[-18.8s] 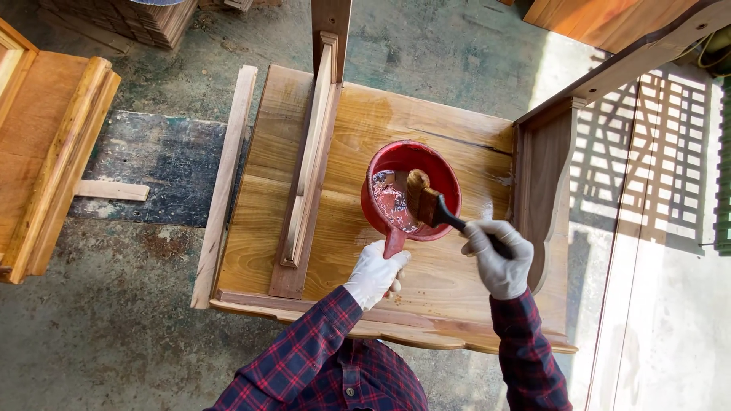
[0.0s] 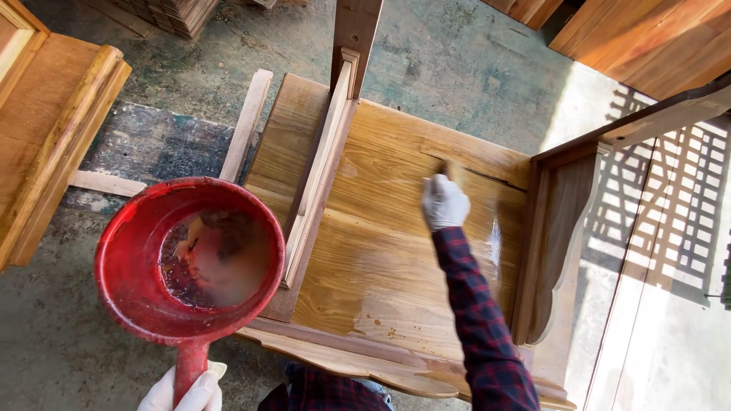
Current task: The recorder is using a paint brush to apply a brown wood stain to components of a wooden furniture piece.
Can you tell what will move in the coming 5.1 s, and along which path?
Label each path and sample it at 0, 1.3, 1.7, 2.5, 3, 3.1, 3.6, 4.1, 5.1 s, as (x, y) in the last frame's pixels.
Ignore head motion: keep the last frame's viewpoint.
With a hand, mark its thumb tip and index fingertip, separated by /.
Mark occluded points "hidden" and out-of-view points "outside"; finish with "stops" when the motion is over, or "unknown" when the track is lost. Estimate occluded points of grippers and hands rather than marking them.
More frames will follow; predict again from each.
red plastic ladle pot: hidden (210, 244) (203, 256) (149, 281) (202, 244) (192, 242) (197, 250) (266, 261) (385, 256)
black-handled paint brush: (447, 177) (509, 267) (366, 224) (373, 157) (354, 258) (372, 225) (460, 265) (413, 310) (404, 307)
right hand: (426, 177)/(435, 190) (525, 262)/(522, 266) (365, 240)/(369, 241) (405, 161)/(398, 164) (376, 237)/(375, 244) (404, 214)/(400, 219) (447, 268)/(455, 272) (483, 327)/(464, 330) (402, 335)/(413, 331)

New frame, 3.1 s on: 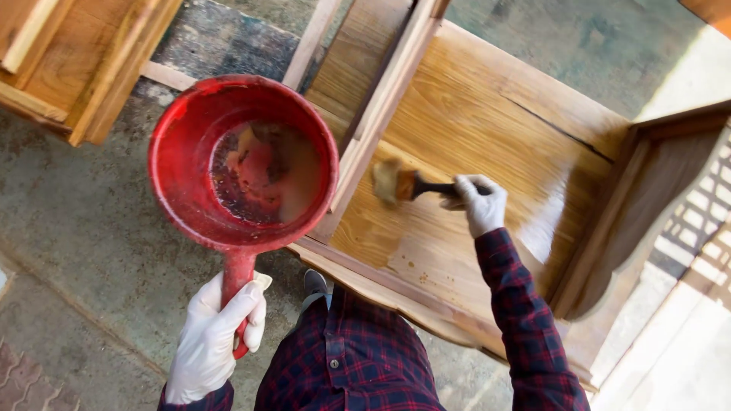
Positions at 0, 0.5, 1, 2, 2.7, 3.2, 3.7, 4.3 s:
red plastic ladle pot: (243, 167) (247, 176) (313, 200) (435, 220) (376, 187) (248, 184) (243, 171) (215, 177)
black-handled paint brush: (423, 186) (509, 247) (463, 284) (450, 279) (486, 294) (499, 280) (461, 253) (367, 212)
left hand: (256, 289)/(266, 285) (241, 288)/(248, 288) (284, 295)/(281, 297) (397, 287)/(392, 287) (340, 277)/(336, 281) (230, 295)/(239, 293) (226, 287)/(238, 282) (213, 296)/(224, 289)
right hand: (460, 180)/(454, 186) (494, 246)/(502, 253) (546, 321)/(519, 319) (442, 306)/(455, 305) (526, 303)/(519, 302) (480, 277)/(488, 292) (482, 259)/(479, 259) (362, 226)/(364, 226)

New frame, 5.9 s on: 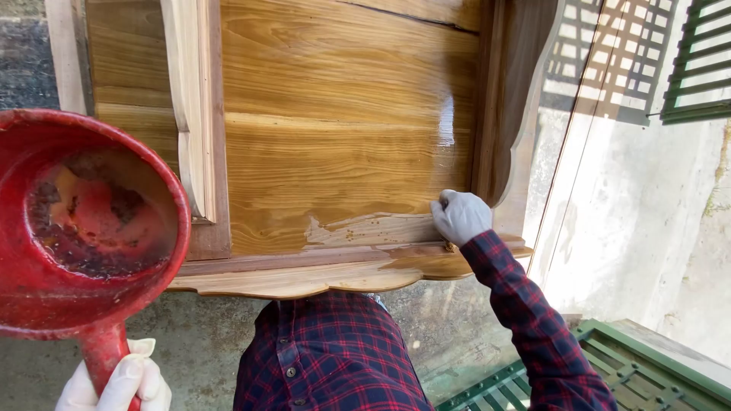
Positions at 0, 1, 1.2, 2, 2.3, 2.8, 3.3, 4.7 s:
red plastic ladle pot: (75, 226) (91, 222) (100, 225) (81, 233) (103, 202) (109, 211) (111, 203) (92, 269)
black-handled paint brush: (447, 223) (453, 221) (434, 235) (476, 234) (363, 235) (471, 235) (424, 230) (285, 168)
left hand: (136, 364)/(143, 348) (157, 361)/(164, 348) (166, 364)/(174, 349) (158, 367)/(167, 353) (161, 349)/(172, 334) (158, 347)/(169, 333) (156, 343)/(168, 330) (165, 355)/(169, 345)
right hand: (438, 192)/(447, 201) (450, 215)/(449, 213) (421, 233)/(418, 228) (466, 227)/(467, 224) (381, 232)/(380, 231) (464, 237)/(467, 239) (439, 228)/(438, 228) (302, 143)/(300, 147)

